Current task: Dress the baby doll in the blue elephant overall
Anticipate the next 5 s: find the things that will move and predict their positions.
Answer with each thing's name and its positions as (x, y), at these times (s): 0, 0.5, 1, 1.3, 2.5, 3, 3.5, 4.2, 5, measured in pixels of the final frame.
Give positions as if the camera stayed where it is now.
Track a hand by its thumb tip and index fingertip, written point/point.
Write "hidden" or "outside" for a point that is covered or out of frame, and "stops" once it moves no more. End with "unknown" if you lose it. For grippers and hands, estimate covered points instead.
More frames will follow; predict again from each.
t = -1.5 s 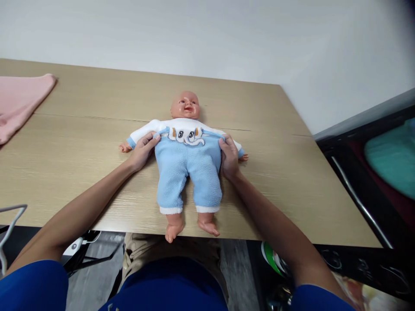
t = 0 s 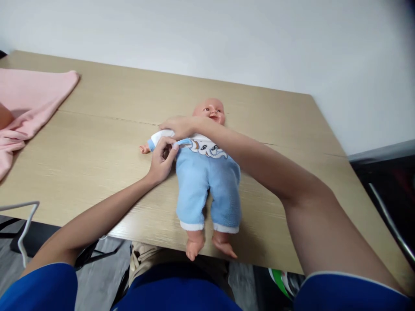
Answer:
baby doll in white top: (207, 158) (208, 161) (206, 165) (205, 166) (204, 160) (206, 157) stops
left hand: (178, 145)/(177, 149) (175, 154)/(175, 150) (171, 150)/(172, 145) (169, 144)/(172, 143) (175, 126)/(170, 131) unknown
right hand: (168, 141)/(162, 138) (187, 132)/(173, 127) (187, 149)/(183, 138) (188, 150)/(192, 146) (189, 134)/(194, 132) (200, 126)/(202, 127) (202, 127)/(206, 128) (227, 140)/(228, 136) (262, 157)/(273, 145)

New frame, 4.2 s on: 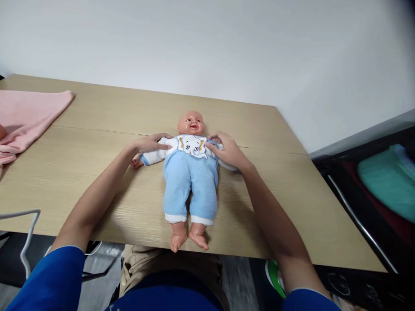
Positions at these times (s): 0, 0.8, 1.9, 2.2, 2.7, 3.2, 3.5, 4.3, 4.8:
left hand: (172, 149)/(174, 141) (186, 143)/(186, 131) (221, 143)/(214, 143) (212, 143)/(210, 144) (209, 138)/(211, 136) (204, 139)/(209, 138) (202, 140)/(208, 139) (222, 167)/(214, 164) (218, 158)/(221, 151)
right hand: (205, 145)/(207, 142) (237, 158)/(245, 148) (222, 156)/(218, 153) (224, 146)/(222, 148) unknown

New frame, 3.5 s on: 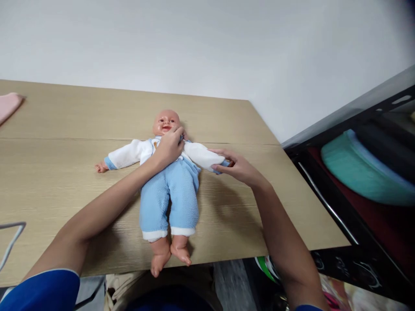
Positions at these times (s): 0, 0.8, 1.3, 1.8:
left hand: (179, 142)/(185, 140) (201, 169)/(193, 167) (196, 160)/(199, 152) (195, 158)/(198, 149)
right hand: (210, 167)/(206, 153) (216, 154)/(219, 144) (197, 166)/(200, 162) (206, 167)/(210, 148)

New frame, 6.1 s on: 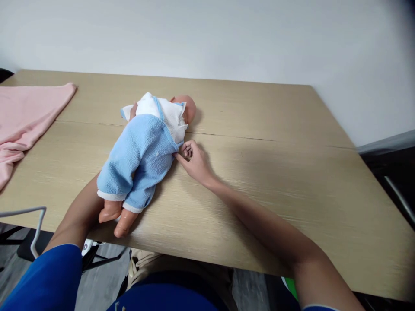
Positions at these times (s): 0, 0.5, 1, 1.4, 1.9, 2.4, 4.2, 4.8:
baby doll in white top: hidden (156, 140) (175, 145) (191, 156) (199, 169) (194, 162) (182, 297) (185, 292)
blue elephant overall: (139, 157) (146, 157) (165, 169) (180, 178) (192, 183) (188, 179) (213, 266) (215, 265)
right hand: (176, 155)/(183, 152) (201, 181)/(214, 187) (212, 178)/(219, 179) (226, 168)/(226, 165) unknown

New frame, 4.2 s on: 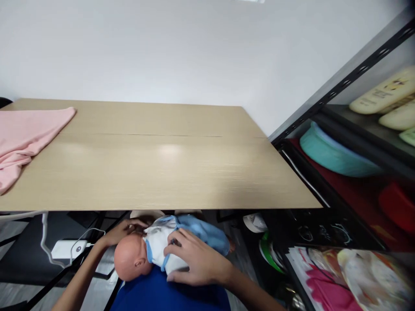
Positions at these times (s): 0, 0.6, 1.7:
blue elephant overall: (198, 232) (199, 232) (199, 251)
left hand: (146, 226)/(150, 226) (152, 250)/(163, 238) (162, 307)/(171, 260)
right hand: (168, 284)/(164, 257) (181, 277)/(185, 266) (176, 226)/(170, 224)

